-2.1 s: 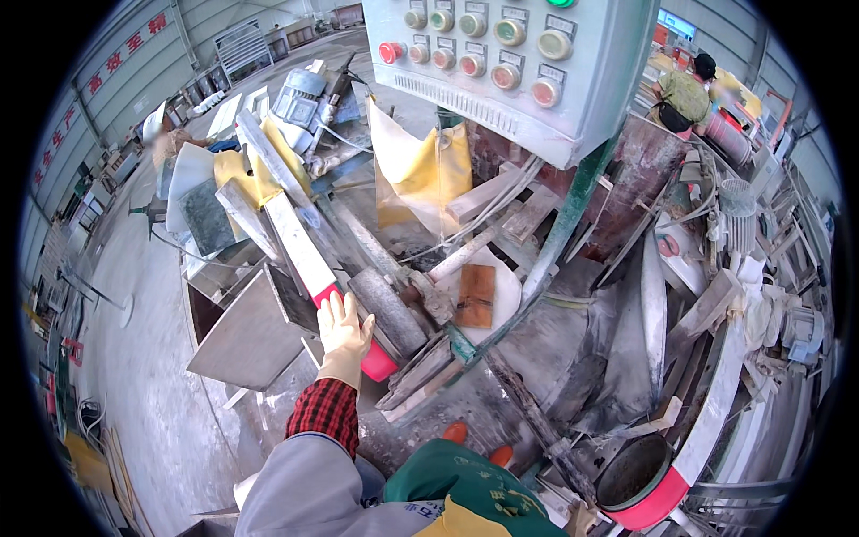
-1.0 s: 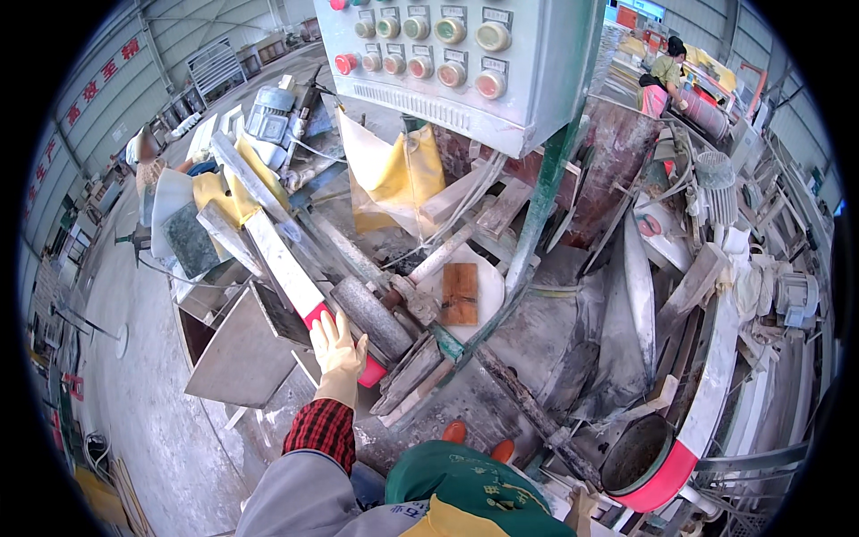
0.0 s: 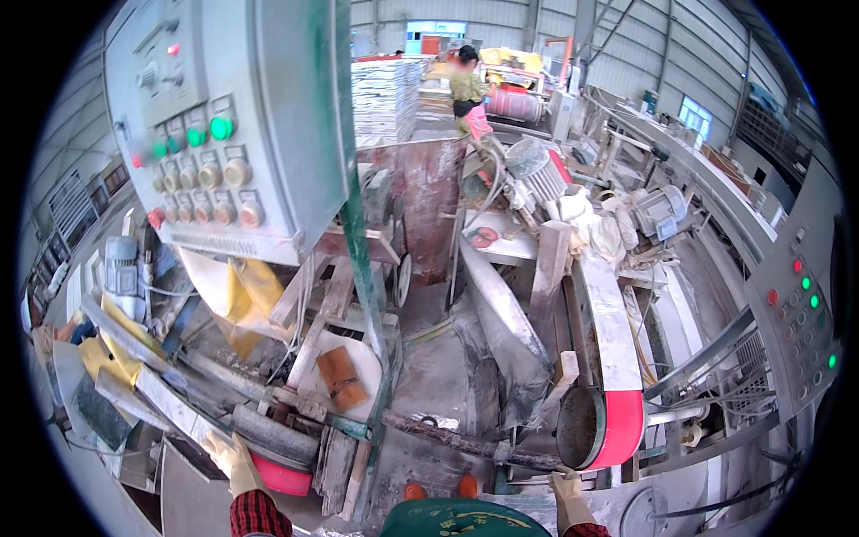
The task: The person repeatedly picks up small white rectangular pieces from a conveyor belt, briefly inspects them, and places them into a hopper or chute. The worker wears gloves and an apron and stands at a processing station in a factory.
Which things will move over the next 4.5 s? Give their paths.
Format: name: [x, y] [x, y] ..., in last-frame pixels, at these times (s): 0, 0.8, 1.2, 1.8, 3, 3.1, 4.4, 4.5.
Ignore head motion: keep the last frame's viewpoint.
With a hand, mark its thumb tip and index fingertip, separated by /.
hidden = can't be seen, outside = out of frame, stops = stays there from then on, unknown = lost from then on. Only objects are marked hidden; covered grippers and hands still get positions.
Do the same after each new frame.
small white marble tile: [215, 442] [501, 406] [618, 405] [625, 397] [622, 385] [622, 385] hidden hidden
small white marble tile: hidden hidden hidden hidden [194, 424] [194, 424] [621, 410] [621, 409]
left hand: [236, 437]/[209, 432] [477, 460]/[477, 416] [353, 444]/[344, 418] [370, 441]/[360, 422] [215, 426]/[187, 424] [215, 427]/[188, 425] [458, 424]/[458, 390] [432, 420]/[432, 389]
right hand: [555, 477]/[559, 468] [485, 435]/[501, 406] [603, 416]/[626, 410] [606, 404]/[627, 413] [506, 404]/[512, 392] [506, 406]/[512, 394] [607, 419]/[635, 416] [608, 418]/[632, 415]

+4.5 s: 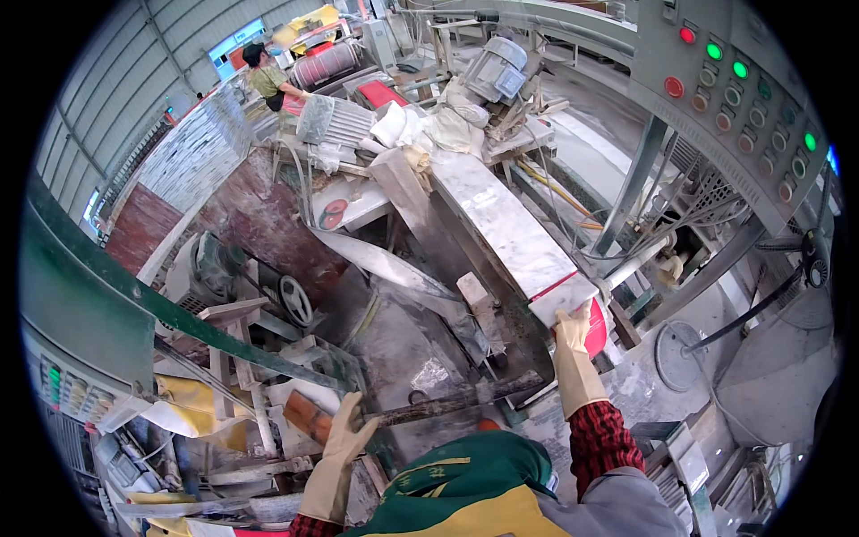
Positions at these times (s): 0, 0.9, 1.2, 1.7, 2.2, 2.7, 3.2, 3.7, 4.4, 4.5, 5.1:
small white marble tile: hidden hidden hidden hidden hidden [209, 528] [309, 446] [557, 312] [571, 303] [571, 299] hidden
left hand: [375, 423]/[359, 395] [243, 502]/[224, 501] [241, 522]/[225, 531] [238, 522]/[224, 534] [242, 521]/[228, 529] [253, 527]/[238, 528] [330, 463]/[300, 441] [431, 417]/[426, 381] [357, 440]/[346, 422] [342, 440]/[331, 423] [249, 515]/[230, 528]
right hand: [558, 312]/[585, 292] [414, 380]/[407, 360] [414, 401]/[405, 383] [416, 407]/[404, 389] [438, 410]/[430, 391] [433, 420]/[424, 403] [384, 412]/[381, 394] [553, 326]/[584, 307] [564, 308]/[586, 304] [558, 313]/[584, 300] [429, 368]/[427, 344]

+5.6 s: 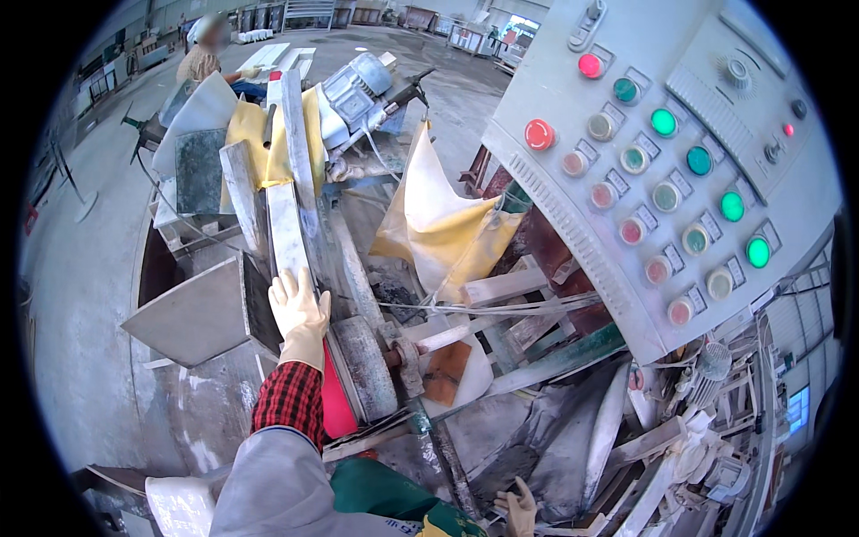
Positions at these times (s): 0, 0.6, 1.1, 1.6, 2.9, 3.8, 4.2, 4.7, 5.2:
right hand: [509, 495]/[521, 479] [481, 530]/[484, 517] [479, 532]/[483, 517] [482, 525]/[488, 512] stops

